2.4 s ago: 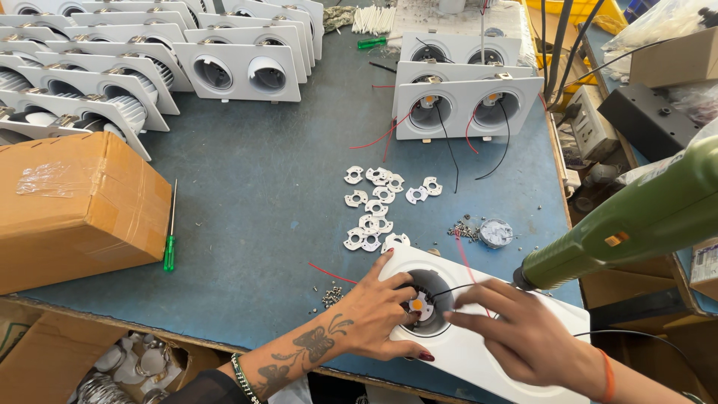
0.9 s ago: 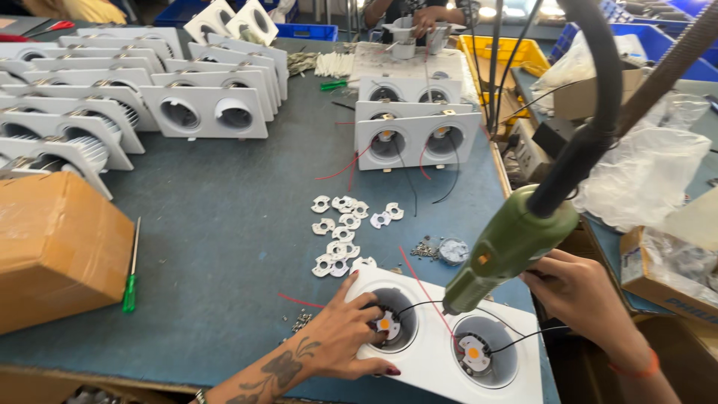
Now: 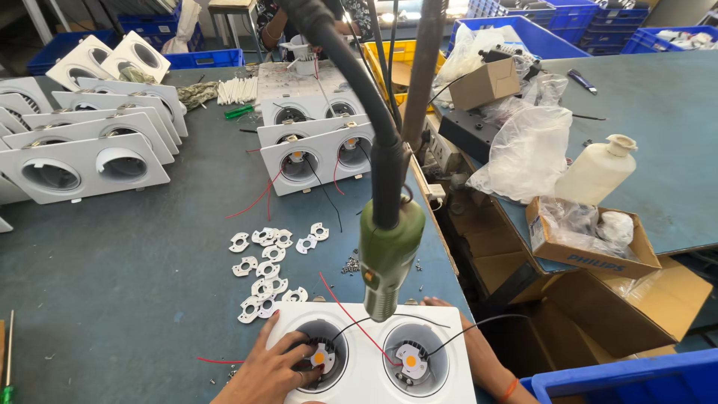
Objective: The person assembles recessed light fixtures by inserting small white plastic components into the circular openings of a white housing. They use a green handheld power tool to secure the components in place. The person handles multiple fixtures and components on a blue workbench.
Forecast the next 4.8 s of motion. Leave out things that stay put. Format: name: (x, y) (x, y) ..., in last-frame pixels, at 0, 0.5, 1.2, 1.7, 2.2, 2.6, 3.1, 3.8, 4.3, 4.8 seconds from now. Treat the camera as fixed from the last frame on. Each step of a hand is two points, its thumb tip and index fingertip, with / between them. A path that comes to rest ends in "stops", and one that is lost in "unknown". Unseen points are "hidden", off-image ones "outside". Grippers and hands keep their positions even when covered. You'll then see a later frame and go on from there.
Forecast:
white two-socket light housing: (368, 359) (374, 356) (377, 349) (376, 348) (383, 355) (384, 354) (386, 352) (381, 349) (380, 350) (380, 357)
green electric screwdriver: (387, 256) (387, 256) (387, 256) (387, 256) (387, 256) (387, 256) (387, 256) (387, 256) (403, 278) (362, 308)
left hand: (316, 393)/(322, 373) outside/(322, 371) outside/(329, 369) outside/(332, 369) (346, 403)/(326, 368) (351, 401)/(329, 365) (352, 396)/(330, 360) (348, 399)/(336, 365) stops
right hand: (432, 339)/(422, 309) (441, 324)/(436, 309) (491, 286)/(490, 274) (442, 356)/(434, 339) (357, 347)/(349, 346) (354, 341)/(358, 340) (352, 338)/(356, 340) (427, 289)/(444, 221) (431, 299)/(414, 256) (337, 314)/(350, 291)

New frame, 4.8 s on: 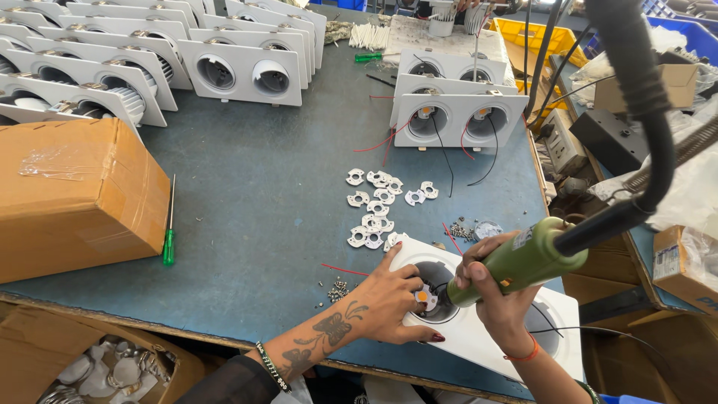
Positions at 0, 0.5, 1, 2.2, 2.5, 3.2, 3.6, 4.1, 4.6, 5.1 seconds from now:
green electric screwdriver: (514, 264) (513, 262) (507, 265) (602, 246) (637, 260) (551, 171) stops
left hand: (436, 344)/(423, 313) (437, 345)/(423, 314) (437, 346)/(418, 316) (433, 344)/(421, 312) (416, 323)/(417, 295) (396, 299)/(381, 265) (398, 301)/(388, 270) (397, 312)/(395, 293) (398, 321)/(398, 303) (398, 324)/(400, 309)
right hand: (472, 264)/(488, 248) (470, 262)/(486, 251) (464, 265)/(481, 252) (577, 275)/(568, 229) (662, 301)/(612, 238) (438, 286)/(426, 268) (426, 292)/(421, 287) (417, 299)/(422, 290) (417, 306)/(430, 297) (417, 306)/(431, 302)

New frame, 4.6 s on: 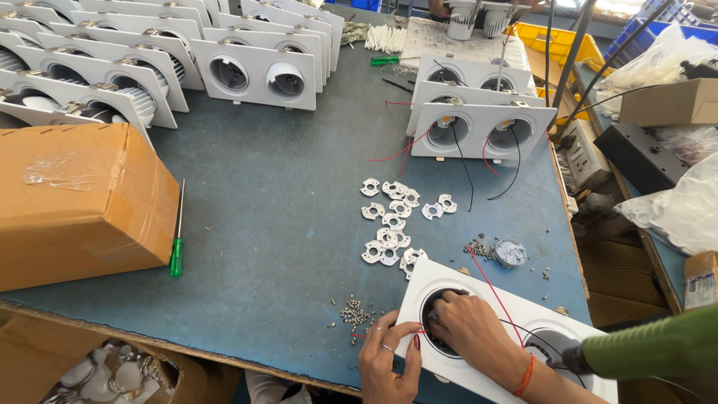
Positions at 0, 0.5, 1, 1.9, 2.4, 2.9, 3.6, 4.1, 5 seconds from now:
green electric screwdriver: (656, 348) (656, 348) (656, 348) (600, 325) (626, 354) (637, 386) (625, 368) (670, 307) (518, 276)
left hand: (413, 344)/(413, 325) (413, 347)/(415, 331) (414, 344)/(417, 326) (331, 337)/(330, 330) (339, 332)/(336, 328) (404, 384)/(384, 377) (426, 396)/(404, 391) (428, 376)/(400, 357) (407, 337)/(391, 319)
right hand: (431, 325)/(445, 316) (431, 326)/(446, 322) (459, 332)/(456, 321) (607, 278)/(601, 281) (638, 313)/(598, 273) outside/(524, 339) (691, 399)/(523, 341) outside/(563, 287) (527, 286)/(474, 256)

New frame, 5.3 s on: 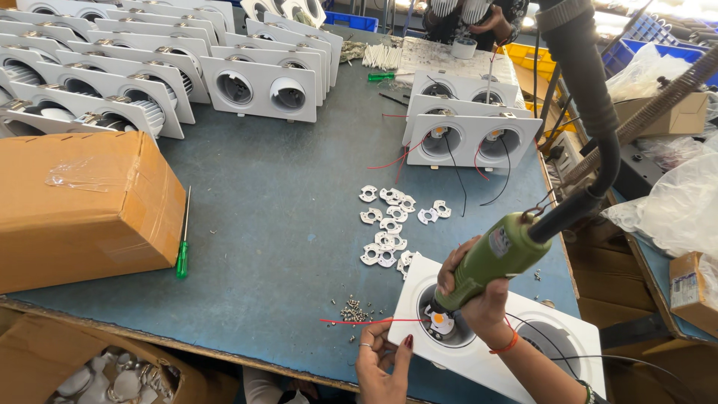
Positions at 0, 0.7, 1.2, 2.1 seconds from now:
white two-socket light housing: (494, 337) (495, 334) (489, 336) (463, 307)
green electric screwdriver: (488, 263) (510, 246) (632, 183) (637, 209)
left hand: (408, 340)/(394, 322) (405, 332)/(381, 312) (457, 372)/(442, 350) (412, 318)/(411, 291)
right hand: (505, 287)/(461, 263) (526, 266)/(477, 237) (541, 262)/(565, 208) (609, 248)/(646, 205)

